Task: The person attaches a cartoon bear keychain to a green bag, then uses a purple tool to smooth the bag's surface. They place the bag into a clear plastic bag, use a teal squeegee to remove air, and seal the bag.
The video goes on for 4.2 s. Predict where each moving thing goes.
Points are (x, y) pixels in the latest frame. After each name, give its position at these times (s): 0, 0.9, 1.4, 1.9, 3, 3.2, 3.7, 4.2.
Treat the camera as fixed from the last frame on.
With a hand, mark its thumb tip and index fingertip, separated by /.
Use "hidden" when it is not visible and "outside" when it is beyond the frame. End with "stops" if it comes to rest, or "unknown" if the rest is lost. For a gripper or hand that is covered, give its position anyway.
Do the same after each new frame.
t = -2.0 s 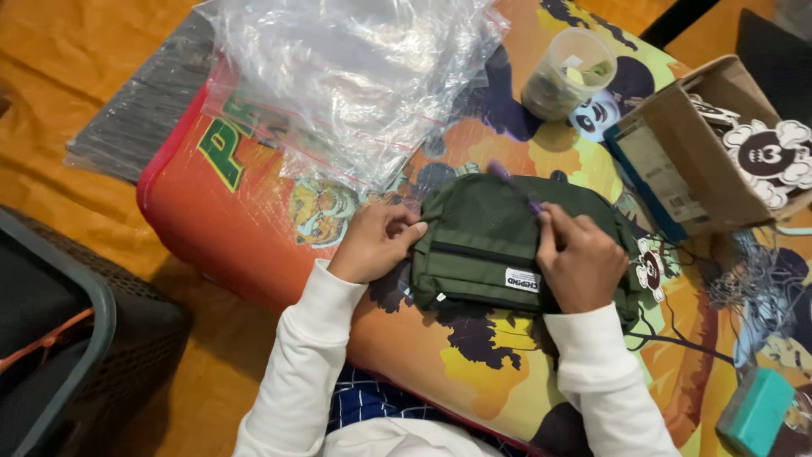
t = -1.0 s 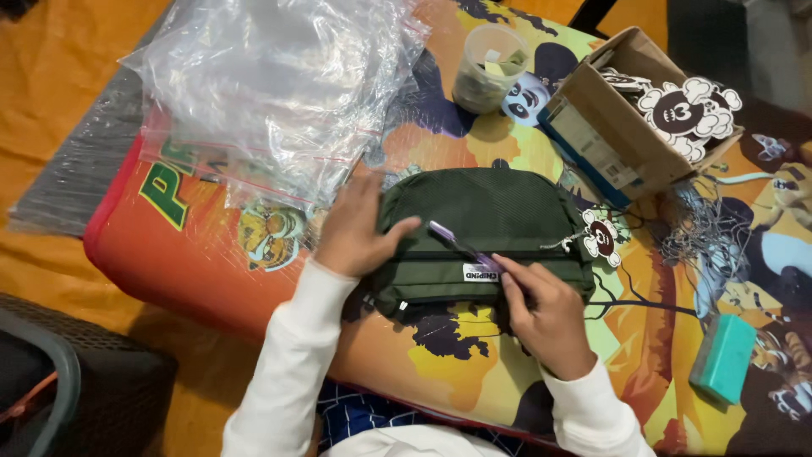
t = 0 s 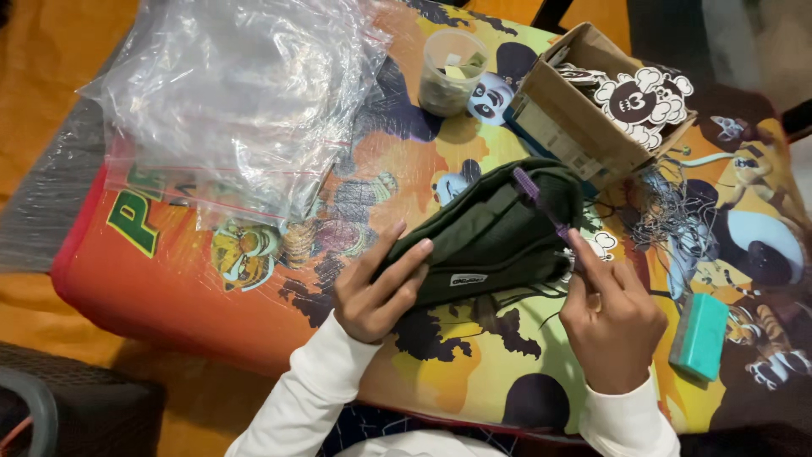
green zippered pouch: (480, 237) (491, 230) (478, 231) (479, 254) (448, 247) stops
purple toothbrush: (553, 218) (478, 257) (529, 222) (623, 198) (538, 299) (496, 319) (550, 300) (524, 333)
left hand: (426, 262)/(414, 282) (421, 261)/(406, 285) (405, 233)/(402, 225) (428, 312)/(421, 321) (450, 281)/(451, 288) (452, 280)/(454, 293) (449, 282)/(451, 288) (445, 264)/(444, 277)
right hand: (595, 266)/(576, 234) (535, 297)/(512, 264) (558, 267)/(550, 237) (627, 245)/(590, 233) (558, 319)/(559, 312) (518, 338)/(518, 330) (567, 323)/(570, 314) (550, 357)/(547, 358)

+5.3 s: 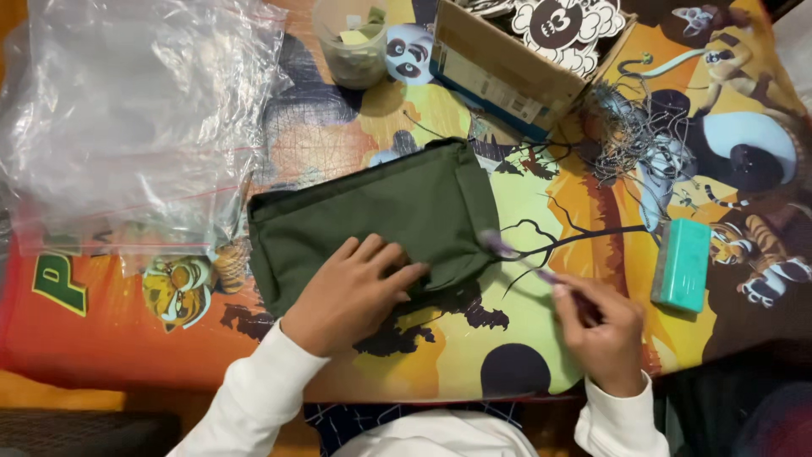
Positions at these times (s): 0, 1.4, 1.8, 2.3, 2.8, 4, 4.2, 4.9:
green zippered pouch: (374, 226) (357, 246) (373, 236) (366, 241) (353, 235) (363, 228) (361, 225) (376, 246)
purple toothbrush: (535, 269) (338, 254) (335, 194) (395, 205) (416, 320) (450, 317) (474, 299) (468, 308)
left hand: (407, 294)/(421, 269) (311, 320)/(294, 328) (283, 298)/(269, 308) (274, 300)/(264, 315) (273, 287)/(256, 279) (362, 265)/(338, 291) (355, 263)/(326, 295) (348, 260)/(306, 290)
right hand: (559, 290)/(553, 278) (365, 264)/(349, 250) (362, 209)/(348, 194) (430, 236)/(404, 210) (449, 340)/(429, 319) (485, 335)/(462, 320) (498, 308)/(487, 294) (499, 334)/(484, 315)

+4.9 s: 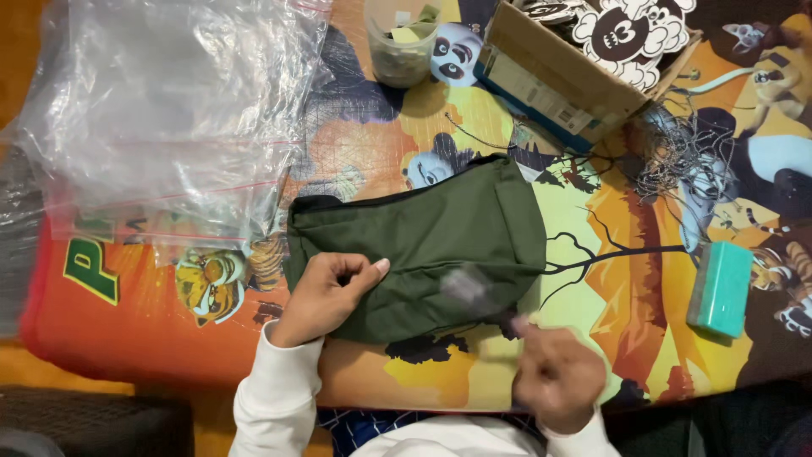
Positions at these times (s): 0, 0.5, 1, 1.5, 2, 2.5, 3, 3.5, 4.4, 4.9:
green zippered pouch: (419, 250) (413, 241) (415, 231) (420, 232) (426, 231) (425, 236) (416, 241) (423, 235) (449, 252) (452, 233)
purple toothbrush: (505, 317) (468, 325) (496, 266) (600, 266) (564, 230) (531, 166) (497, 195) (608, 226) (610, 265) (610, 265)
cartoon skull-and-bones tag: hidden hidden hidden hidden hidden hidden hidden hidden (555, 276) (484, 235)
left hand: (387, 262)/(344, 290) (392, 262)/(355, 292) (402, 258)/(370, 289) (400, 259)/(365, 289) (433, 322)/(448, 306) (429, 322)/(447, 304) (432, 331)/(442, 292) (414, 294)/(417, 275) (371, 182)/(385, 194) (426, 186)/(419, 152)
right hand: (536, 346)/(523, 326) (497, 345)/(487, 326) (528, 300)/(511, 278) (618, 299)/(619, 279) (582, 241)/(565, 226) (553, 187)/(542, 168) (527, 229)/(505, 203) (613, 260)/(620, 235) (574, 271)/(564, 254) (487, 251)/(501, 196)

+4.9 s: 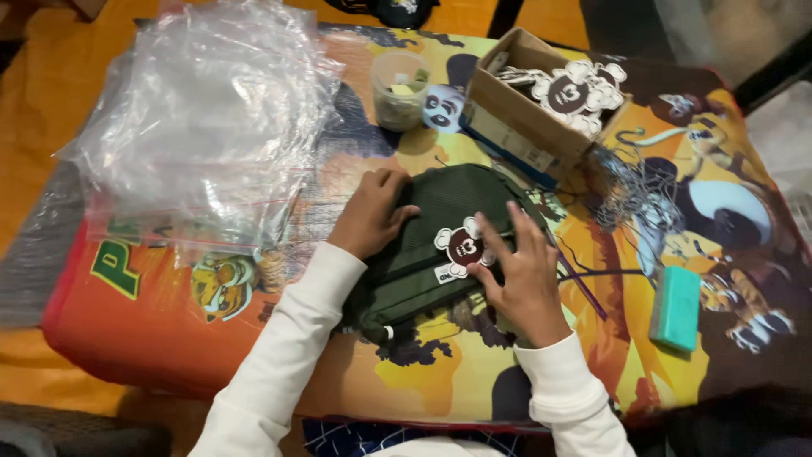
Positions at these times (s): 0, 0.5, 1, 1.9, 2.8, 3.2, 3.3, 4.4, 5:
green zippered pouch: (438, 248) (421, 196) (425, 188) stops
clear zip plastic bag: hidden hidden (172, 125) (167, 112) (103, 103) (137, 78) (157, 88) (183, 13) (195, 1)
cartoon skull-and-bones tag: (464, 246) (446, 208) (444, 195) stops
left hand: (417, 209)/(412, 181) (399, 249)/(387, 200) (341, 255)/(314, 212) (267, 243)/(231, 221) outside (92, 122)/(64, 114) (107, 123)/(78, 114) (242, 227)/(209, 177) (137, 171)/(141, 156)
right hand: (468, 263)/(479, 216) (448, 230)/(450, 193) (405, 221)/(407, 173) (265, 181)/(244, 161) (231, 180)/(218, 173) (266, 142)/(253, 139) (271, 156)/(260, 157) (260, 38)/(256, 54) (265, 32)/(262, 26)

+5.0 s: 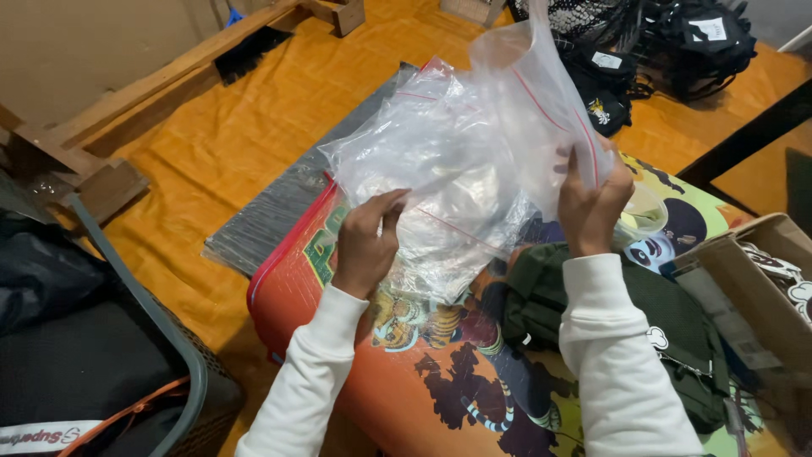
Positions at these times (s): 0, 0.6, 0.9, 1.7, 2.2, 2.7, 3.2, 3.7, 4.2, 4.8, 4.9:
clear zip plastic bag: (539, 108) (456, 159) (448, 173) (697, 178) (688, 253) outside outside outside outside outside outside
left hand: (401, 204)/(411, 194) (433, 231)/(439, 228) (452, 267)/(430, 238) (354, 213)/(324, 205) (518, 262)/(466, 170) (548, 326)/(542, 302) (607, 447)/(614, 395) (572, 376)/(577, 382) (533, 391)/(541, 384) (594, 456)/(587, 422) (601, 451)/(599, 416)
right hand: (569, 145)/(568, 139) (494, 221)/(476, 181) (464, 236)/(464, 210) (805, 136)/outside (806, 214)/outside outside outside outside outside/(747, 418) (639, 433)/(688, 392) (646, 448)/(685, 410)

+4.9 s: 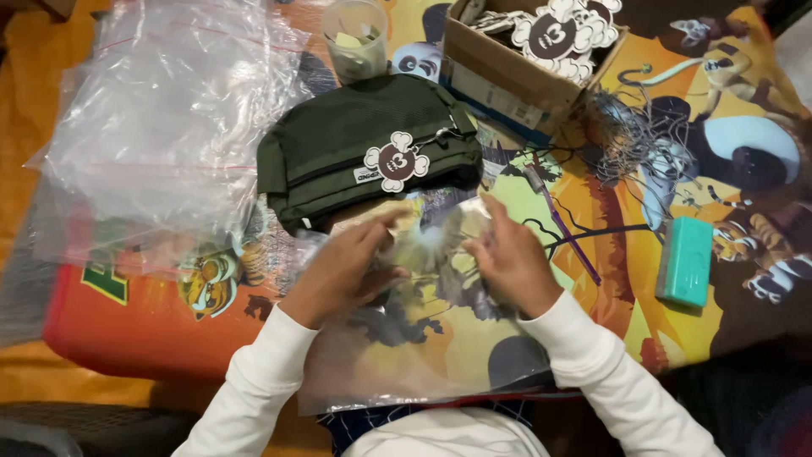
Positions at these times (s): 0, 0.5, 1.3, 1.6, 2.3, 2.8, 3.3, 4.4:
teal sponge block: (686, 261) (680, 244) (412, 259) (557, 216) (394, 242) (541, 198) (475, 293) (562, 206)
clear zip plastic bag: (425, 311) (444, 295) (472, 291) (460, 298) (479, 289) (441, 287) (435, 291) (450, 290)
left hand: (407, 276)/(388, 250) (429, 342)/(433, 266) (381, 280)/(372, 231) (384, 284)/(374, 231) (406, 357)/(370, 252) (401, 333)/(364, 234) (402, 372)/(371, 259) (405, 375)/(367, 257)
right hand: (459, 248)/(479, 198) (654, 249)/(701, 221) (392, 282)/(384, 247) (536, 228)/(540, 204) (394, 270)/(372, 233) (531, 203)/(538, 169) (461, 311)/(454, 283) (548, 211)/(559, 183)

